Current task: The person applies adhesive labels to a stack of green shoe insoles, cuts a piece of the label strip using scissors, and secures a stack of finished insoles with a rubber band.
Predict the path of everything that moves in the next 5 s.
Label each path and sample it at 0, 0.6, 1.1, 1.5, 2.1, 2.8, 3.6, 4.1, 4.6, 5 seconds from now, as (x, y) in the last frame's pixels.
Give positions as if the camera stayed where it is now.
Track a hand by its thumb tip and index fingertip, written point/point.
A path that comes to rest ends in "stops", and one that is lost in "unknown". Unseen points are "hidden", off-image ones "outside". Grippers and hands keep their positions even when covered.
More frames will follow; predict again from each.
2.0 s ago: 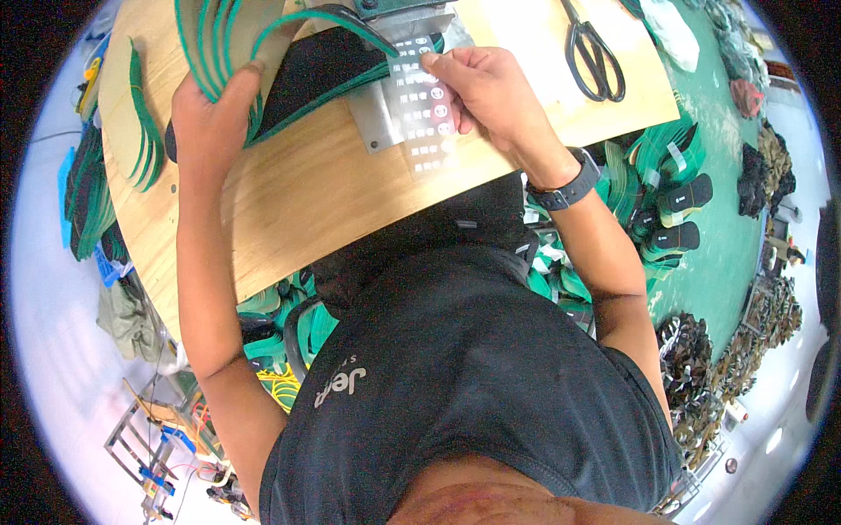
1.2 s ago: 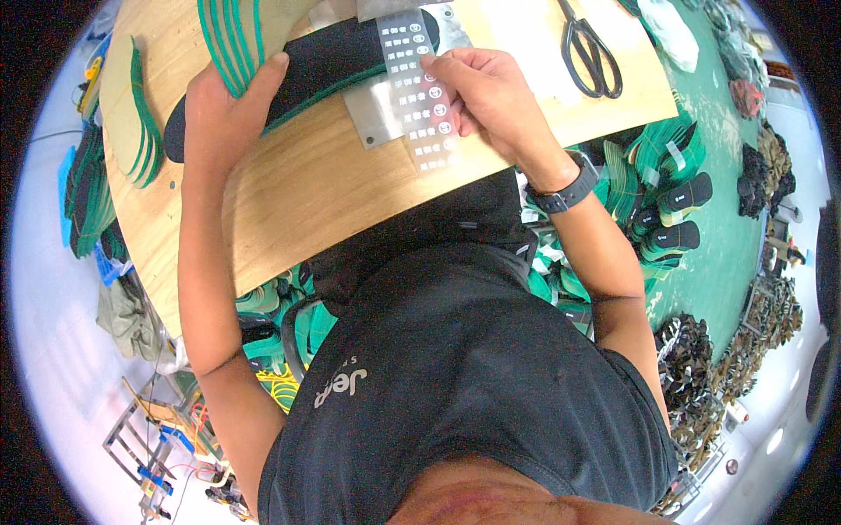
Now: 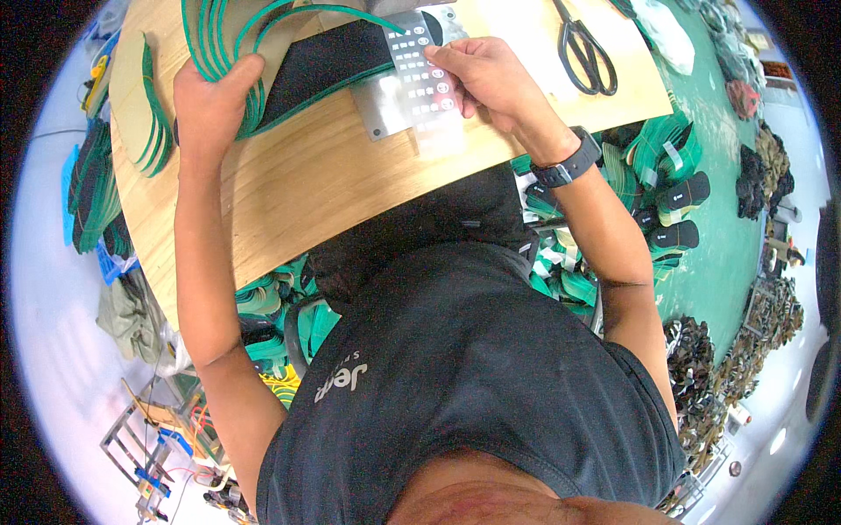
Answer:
stack of black and green insoles with white logos: (282, 66) (289, 68) (311, 58) (303, 60) (314, 59) (280, 68) (280, 69) (309, 54) (300, 60) (280, 76)
clear strip of white labels: (424, 81) (424, 91) (419, 84) (417, 87) (435, 75) (420, 81) (422, 83) (422, 79) (450, 64) (432, 54)
left hand: (253, 55)/(246, 57) (262, 60)/(252, 58) (310, 71)/(291, 21) (300, 77)/(276, 56) (311, 88)/(300, 25) (247, 56)/(240, 55) (239, 61)/(219, 53) (312, 84)/(291, 9) (312, 83)/(291, 10) (265, 62)/(251, 49)
right hand: (425, 50)/(437, 80) (425, 50)/(436, 87) (430, 44)/(437, 82) (424, 57)/(436, 83) (446, 51)/(447, 77) (426, 56)/(437, 83) (423, 50)/(437, 83) (428, 55)/(442, 83) (470, 39)/(469, 61) (437, 47)/(442, 74)

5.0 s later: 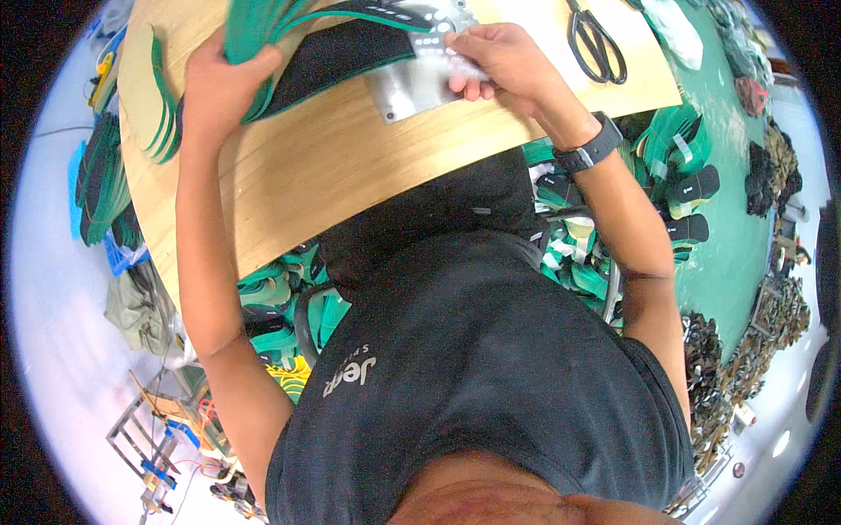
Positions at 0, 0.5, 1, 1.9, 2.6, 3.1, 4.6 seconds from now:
stack of black and green insoles with white logos: (292, 63) (278, 67) (281, 66) (284, 64) (309, 47) (282, 67) (277, 70)
clear strip of white labels: (444, 42) (431, 55) (432, 63) (432, 60) (462, 51) (429, 52) (429, 60)
left hand: (278, 49)/(262, 37) (237, 49)/(227, 42) (237, 51)/(224, 46) (249, 49)/(229, 40) (314, 69)/outside (242, 53)/(230, 47) (238, 52)/(227, 49)
right hand: (450, 35)/(455, 62) (438, 42)/(451, 71) (437, 44)/(449, 75) (439, 48)/(454, 76) (481, 31)/(478, 59) (437, 43)/(450, 73) (436, 36)/(450, 68)

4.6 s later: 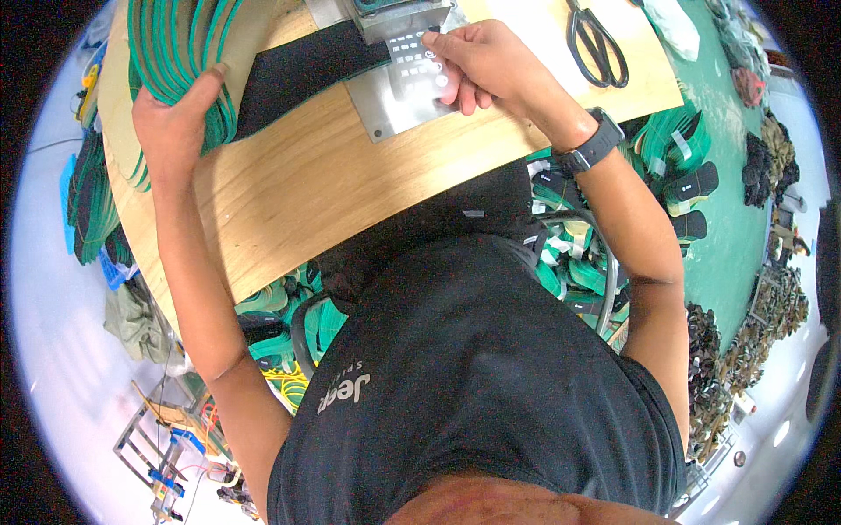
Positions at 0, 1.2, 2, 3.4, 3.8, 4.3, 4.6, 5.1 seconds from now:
stack of black and green insoles with white logos: (256, 85) (262, 77) (260, 93) (665, 39) (653, 45) stops
clear strip of white labels: (418, 66) (418, 63) (478, 59) hidden hidden hidden hidden hidden
stack of plain black and green insoles: (125, 142) (125, 142) (125, 142) (136, 125) (153, 204) (201, 167) (166, 180) (283, 173)
yellow rubber band: hidden hidden hidden (135, 102) (147, 190) (186, 144) (151, 190) (315, 320)
left hand: (214, 69)/(203, 65) (231, 69)/(220, 65) (244, 123)/(224, 67) (117, 164)/(106, 159) (127, 299)/(130, 277) (199, 171)/(175, 170) (138, 218)/(122, 185) (264, 287)/(209, 182)
right hand: (425, 39)/(441, 74) (428, 45)/(441, 77) (506, 56)/(502, 52) (673, 9)/(666, 2) outside (229, 139)/(238, 125) (187, 179)/(194, 139) (404, 375)/(426, 333)

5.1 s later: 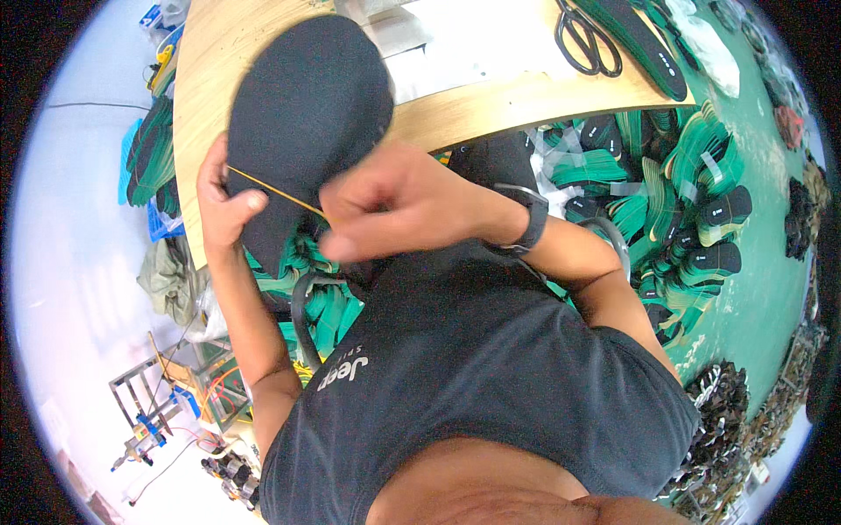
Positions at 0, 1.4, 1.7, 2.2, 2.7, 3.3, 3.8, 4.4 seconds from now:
clear strip of white labels: hidden hidden (455, 28) (498, 22) (560, 20) stops
stack of plain black and green insoles: (305, 131) (361, 112) (363, 121) (369, 116) (329, 108) (349, 108) (347, 101) (356, 109)
yellow rubber band: (276, 192) (475, 27) (465, 28) (449, 30) (432, 32) (488, 49) (489, 55) (490, 62)
left hand: (263, 195)/(249, 124) (278, 150)/(276, 94) (281, 151)/(271, 103) (283, 148)/(278, 93) (275, 145)/(252, 106) (280, 165)/(241, 119) (272, 155)/(237, 115) (283, 169)/(248, 126)
right hand: (334, 265)/(370, 244) (411, 56)/(431, 22) (443, 24)/(470, 21) outside (407, 104)/(404, 55) (434, 111)/(427, 51) (419, 106)/(434, 53) (439, 109)/(438, 45)

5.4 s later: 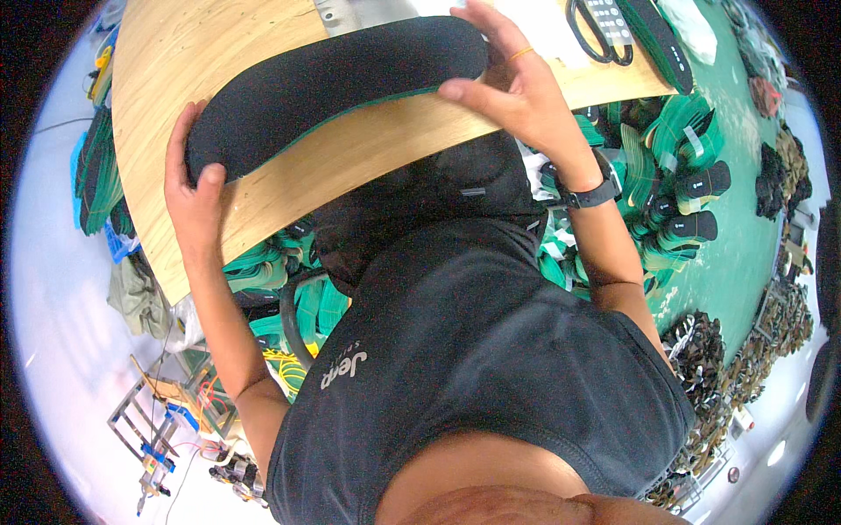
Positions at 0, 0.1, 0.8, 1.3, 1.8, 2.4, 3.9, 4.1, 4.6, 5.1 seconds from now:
clear strip of white labels: (607, 20) (607, 20) (607, 20) (607, 20) (607, 20) (641, 44) (465, 105) (462, 126) (424, 139) (438, 174)
stack of plain black and green insoles: (335, 81) (338, 80) (326, 81) (324, 71) (283, 46) (303, 38) stops
yellow rubber band: (520, 54) (517, 55) hidden hidden hidden hidden hidden hidden (562, 187) (562, 182)
black scissors: (597, 26) (597, 26) (597, 26) (597, 26) (597, 26) (597, 26) (603, 25) (655, 62) (527, 174) (518, 176)
left hand: (216, 159)/(194, 106) (244, 166)/(195, 105) (249, 175)/(190, 97) (246, 153)/(188, 87) (227, 113)/(181, 58) (156, 148)/(133, 115) (441, 64)/(448, 69) (442, 76)/(448, 82) (412, 101)/(415, 104) (441, 123)/(436, 125)
right hand: (452, 85)/(477, 8) (456, 92)/(469, 8) (462, 85)/(470, 11) (460, 56)/outside (428, 10)/outside (611, 25)/(623, 13) (604, 18)/(610, 15) (670, 42)/(661, 23) (539, 265)/(511, 152) (529, 258)/(503, 157)

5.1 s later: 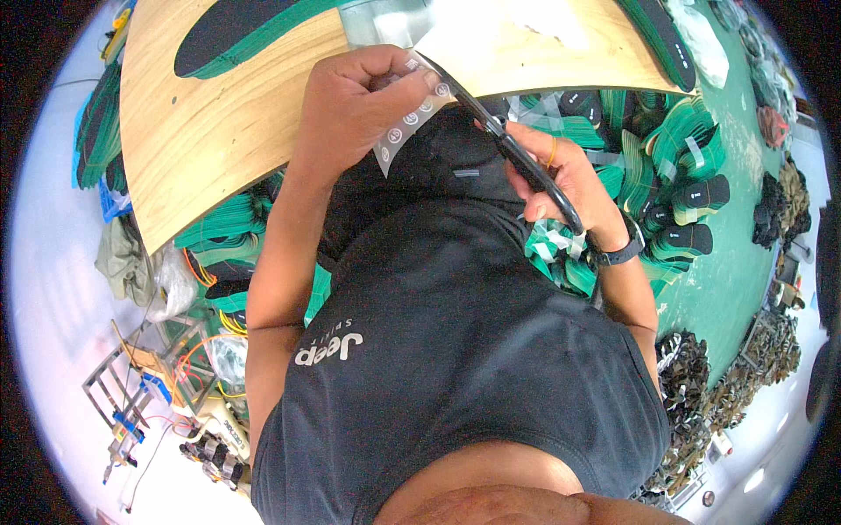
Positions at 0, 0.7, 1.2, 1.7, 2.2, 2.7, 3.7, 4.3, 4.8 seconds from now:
clear strip of white labels: (415, 108) (519, 129) (458, 56) outside outside outside outside outside outside
stack of plain black and green insoles: (256, 26) (256, 26) (256, 26) (256, 26) outside outside outside outside (308, 0)
yellow rubber band: (552, 152) (543, 104) (536, 72) hidden hidden hidden hidden hidden outside
black scissors: (506, 142) (605, 52) outside stops
left hand: (430, 80)/(426, 83) (506, 110)/(507, 99) (429, 25)/(449, 25) outside outside outside outside outside outside
right hand: (513, 227)/(493, 126) (591, 62)/(614, 39) (465, 86)/(469, 74) (458, 3)/(451, 27) outside outside (435, 6)/(423, 30) outside/(435, 5) outside/(435, 2)

